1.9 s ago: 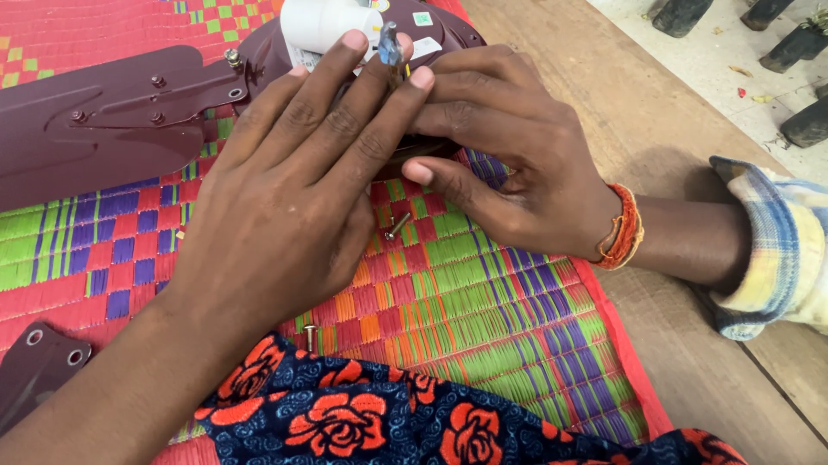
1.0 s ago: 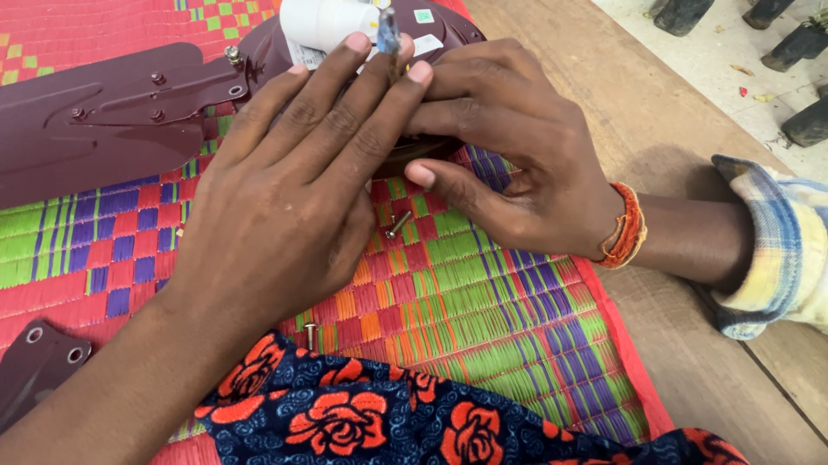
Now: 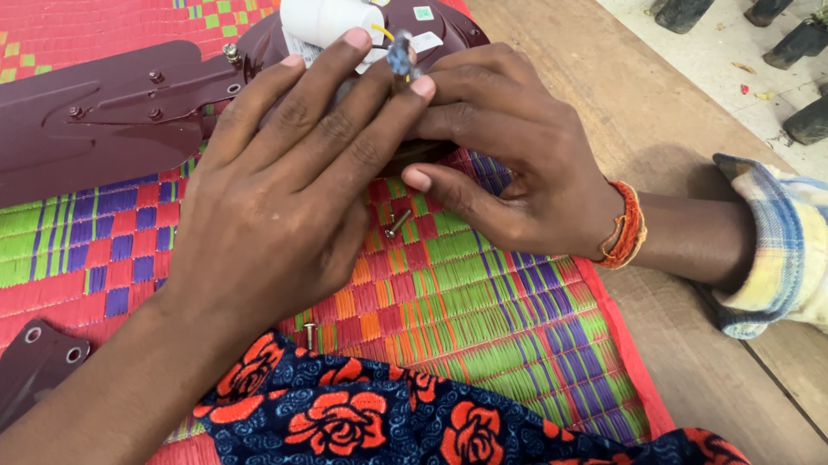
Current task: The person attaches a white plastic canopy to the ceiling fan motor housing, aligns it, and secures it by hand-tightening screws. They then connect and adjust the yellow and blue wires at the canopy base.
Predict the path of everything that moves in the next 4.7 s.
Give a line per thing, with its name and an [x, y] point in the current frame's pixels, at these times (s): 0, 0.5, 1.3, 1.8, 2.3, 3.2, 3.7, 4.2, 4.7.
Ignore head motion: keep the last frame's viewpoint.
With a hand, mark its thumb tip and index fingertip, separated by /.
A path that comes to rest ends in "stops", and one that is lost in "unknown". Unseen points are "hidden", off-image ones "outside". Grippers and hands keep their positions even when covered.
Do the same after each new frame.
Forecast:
screwdriver with blue end: [402, 72] [399, 72] [389, 61] stops

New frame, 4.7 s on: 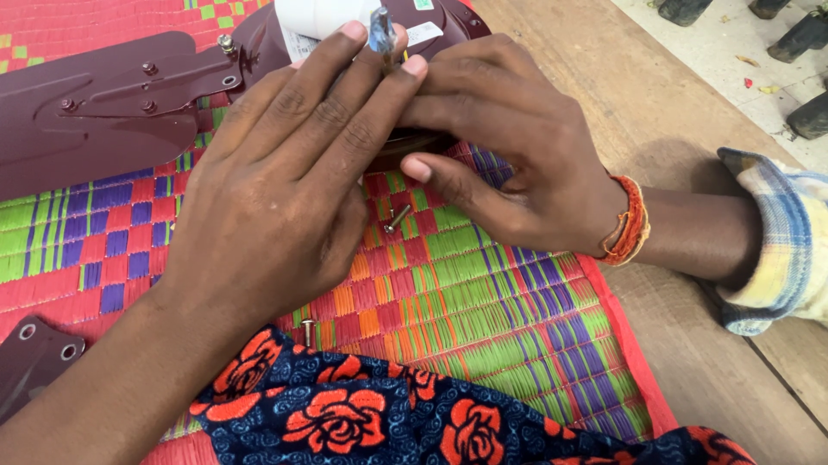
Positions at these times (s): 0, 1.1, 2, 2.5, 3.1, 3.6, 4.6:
screwdriver with blue end: [386, 52] [385, 50] [442, 102] [427, 80] [399, 101] [396, 105] [412, 76]
left hand: [348, 175]/[408, 58] [345, 169]/[405, 54] [370, 194]/[437, 98] [361, 183]/[439, 88] [377, 192]/[437, 95] [362, 189]/[439, 88] [360, 185]/[440, 83]
right hand: [408, 170]/[402, 113] [410, 164]/[403, 104] [423, 131]/[436, 96] [431, 122]/[431, 107] [430, 131]/[424, 108] [430, 121]/[429, 100] [440, 119]/[434, 100]

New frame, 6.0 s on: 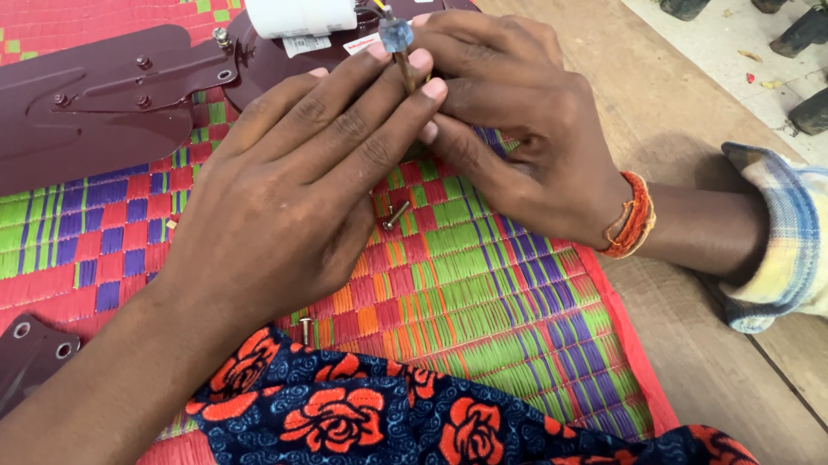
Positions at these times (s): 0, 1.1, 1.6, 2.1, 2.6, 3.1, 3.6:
screwdriver with blue end: [405, 70] [418, 67] [406, 70] [470, 13] [437, 15] [467, 9] [422, 36]
left hand: [354, 180]/[431, 81] [363, 192]/[436, 82] [364, 195]/[437, 83] [355, 176]/[414, 76] [323, 179]/[379, 106] [359, 180]/[415, 106] [363, 184]/[408, 106]
right hand: [427, 133]/[414, 99] [434, 125]/[413, 94] [437, 128]/[414, 100] [471, 48]/[439, 33] [471, 61]/[453, 48] [488, 32]/[467, 23] [486, 60]/[467, 50]

